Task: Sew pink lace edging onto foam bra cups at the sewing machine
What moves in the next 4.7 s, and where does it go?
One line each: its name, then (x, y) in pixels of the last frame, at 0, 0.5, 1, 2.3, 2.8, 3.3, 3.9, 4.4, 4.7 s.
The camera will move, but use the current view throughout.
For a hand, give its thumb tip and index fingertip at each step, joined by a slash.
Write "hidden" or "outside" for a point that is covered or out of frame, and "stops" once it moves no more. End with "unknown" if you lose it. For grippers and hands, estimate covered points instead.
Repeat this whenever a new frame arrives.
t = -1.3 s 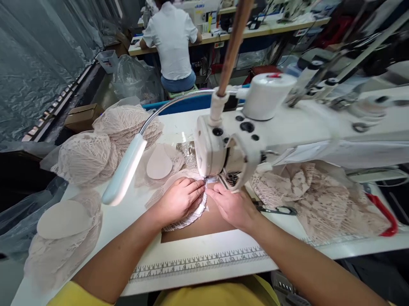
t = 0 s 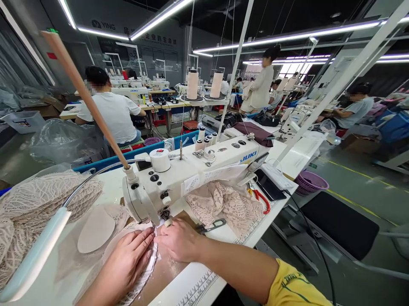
right hand: (165, 243)/(160, 241) (166, 243)/(160, 243) (165, 244)/(159, 244) (165, 240)/(156, 245) (165, 240)/(155, 246) (164, 240)/(154, 244) stops

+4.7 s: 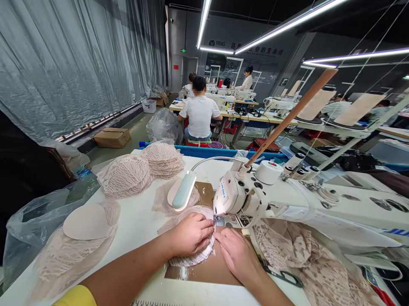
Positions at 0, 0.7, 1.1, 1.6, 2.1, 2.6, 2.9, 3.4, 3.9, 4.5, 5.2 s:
foam bra cup with pink lace: (192, 235) (192, 233) (195, 235) (194, 236) (197, 236) (199, 234) (198, 230) (198, 222) (199, 219) stops
left hand: (211, 242)/(216, 232) (211, 242)/(216, 231) (210, 242)/(216, 230) (212, 243)/(216, 229) (213, 236)/(219, 228) (211, 236)/(218, 229) (211, 234)/(218, 228) (208, 233)/(214, 221) (203, 234)/(196, 239) (204, 235)/(207, 239) (212, 241)/(217, 230)
right hand: (225, 241)/(212, 235) (223, 241)/(212, 234) (224, 238)/(215, 230) (225, 238)/(216, 230) (225, 236)/(216, 227) (226, 237)/(216, 229) (226, 238)/(216, 229) (225, 238)/(213, 226) (222, 243)/(212, 241) (223, 242)/(212, 234) (225, 242)/(214, 234)

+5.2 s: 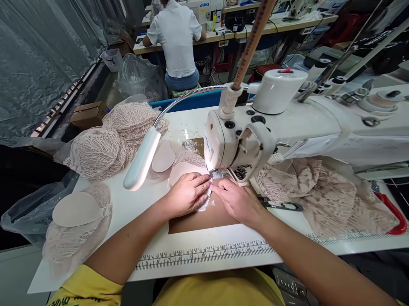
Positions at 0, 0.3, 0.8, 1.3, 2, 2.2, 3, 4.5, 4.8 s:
foam bra cup with pink lace: (190, 178) (190, 178) (190, 178) (189, 178) (190, 175) (190, 175) (190, 175) (186, 166) (185, 167)
left hand: (209, 196)/(213, 183) (209, 195)/(212, 182) (208, 196)/(212, 183) (206, 196)/(212, 187) (205, 202)/(211, 198) (205, 204)/(211, 199) (206, 203)/(211, 201) (203, 184)/(210, 177) (203, 183)/(210, 174)
right hand: (222, 193)/(211, 188) (223, 190)/(212, 186) (223, 191)/(211, 186) (224, 196)/(211, 192) (215, 211)/(209, 204) (215, 212)/(209, 205) (222, 203)/(211, 201) (225, 188)/(212, 181) (224, 188)/(211, 181)

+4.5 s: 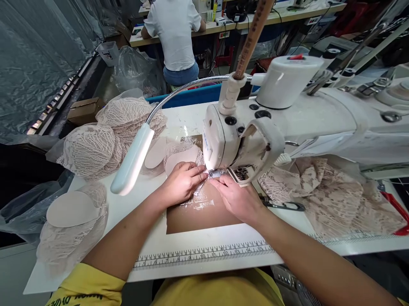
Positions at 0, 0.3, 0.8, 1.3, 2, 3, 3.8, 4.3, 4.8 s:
foam bra cup with pink lace: (184, 165) (183, 165) (187, 187) (185, 186) (185, 185) (182, 180) (185, 180) (183, 177) (180, 170)
left hand: (202, 183)/(209, 176) (202, 182)/(209, 173) (202, 192)/(202, 186) (209, 195)/(212, 183) (209, 200)/(213, 182) (203, 190)/(194, 197) (206, 198)/(211, 183) (208, 193)/(212, 182) (200, 185)/(209, 178)

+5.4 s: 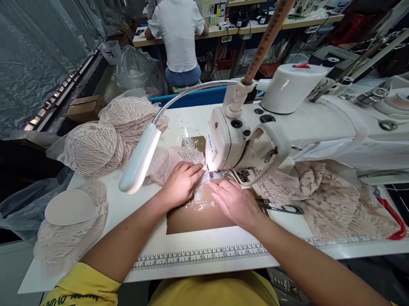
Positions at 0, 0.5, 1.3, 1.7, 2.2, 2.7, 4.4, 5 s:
foam bra cup with pink lace: (179, 166) (172, 170) (197, 230) (195, 241) (193, 241) (194, 240) (209, 249) (208, 252)
black thread snips: (281, 208) (281, 208) hidden hidden (217, 201) (214, 201) (222, 204) (218, 206)
left hand: (198, 180)/(205, 173) (190, 179)/(198, 177) (197, 202)/(198, 184) (205, 206)/(201, 204) (203, 208)/(203, 204) (204, 210)/(204, 208) (188, 223)/(189, 214) (201, 213)/(200, 212)
right hand: (216, 192)/(209, 182) (234, 203)/(223, 193) (278, 214)/(269, 210) (235, 213)/(221, 197) (210, 206)/(201, 194) (207, 203)/(200, 200) (212, 209)/(213, 211) (214, 212)/(208, 201)

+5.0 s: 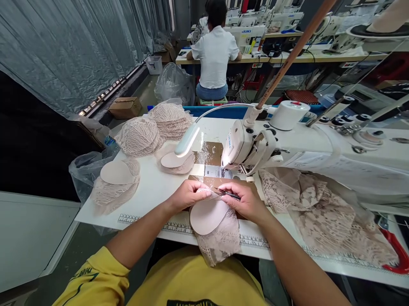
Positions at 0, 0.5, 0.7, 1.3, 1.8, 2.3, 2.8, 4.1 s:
foam bra cup with pink lace: (213, 221) (216, 223) (216, 223) (234, 230) stops
foam bra cup with pink lace: (174, 159) (174, 159) (174, 159) (179, 178) (190, 201) (190, 209) (193, 210) (187, 207)
black thread snips: (226, 194) (222, 194) (226, 183) (231, 206) (217, 181) (219, 183) (219, 186) (214, 185)
left hand: (212, 194)/(210, 196) (216, 197)/(204, 201) (214, 197)/(207, 201) (189, 171)/(184, 171) (196, 176)/(188, 181) (210, 189)/(204, 190) (211, 189)/(209, 192) (200, 189)/(201, 185)
right hand: (223, 196)/(218, 189) (216, 195)/(212, 195) (223, 189)/(220, 185) (236, 207)/(234, 212) (208, 183)/(210, 185) (211, 185)/(207, 182) (215, 188)/(210, 185) (206, 189)/(205, 185)

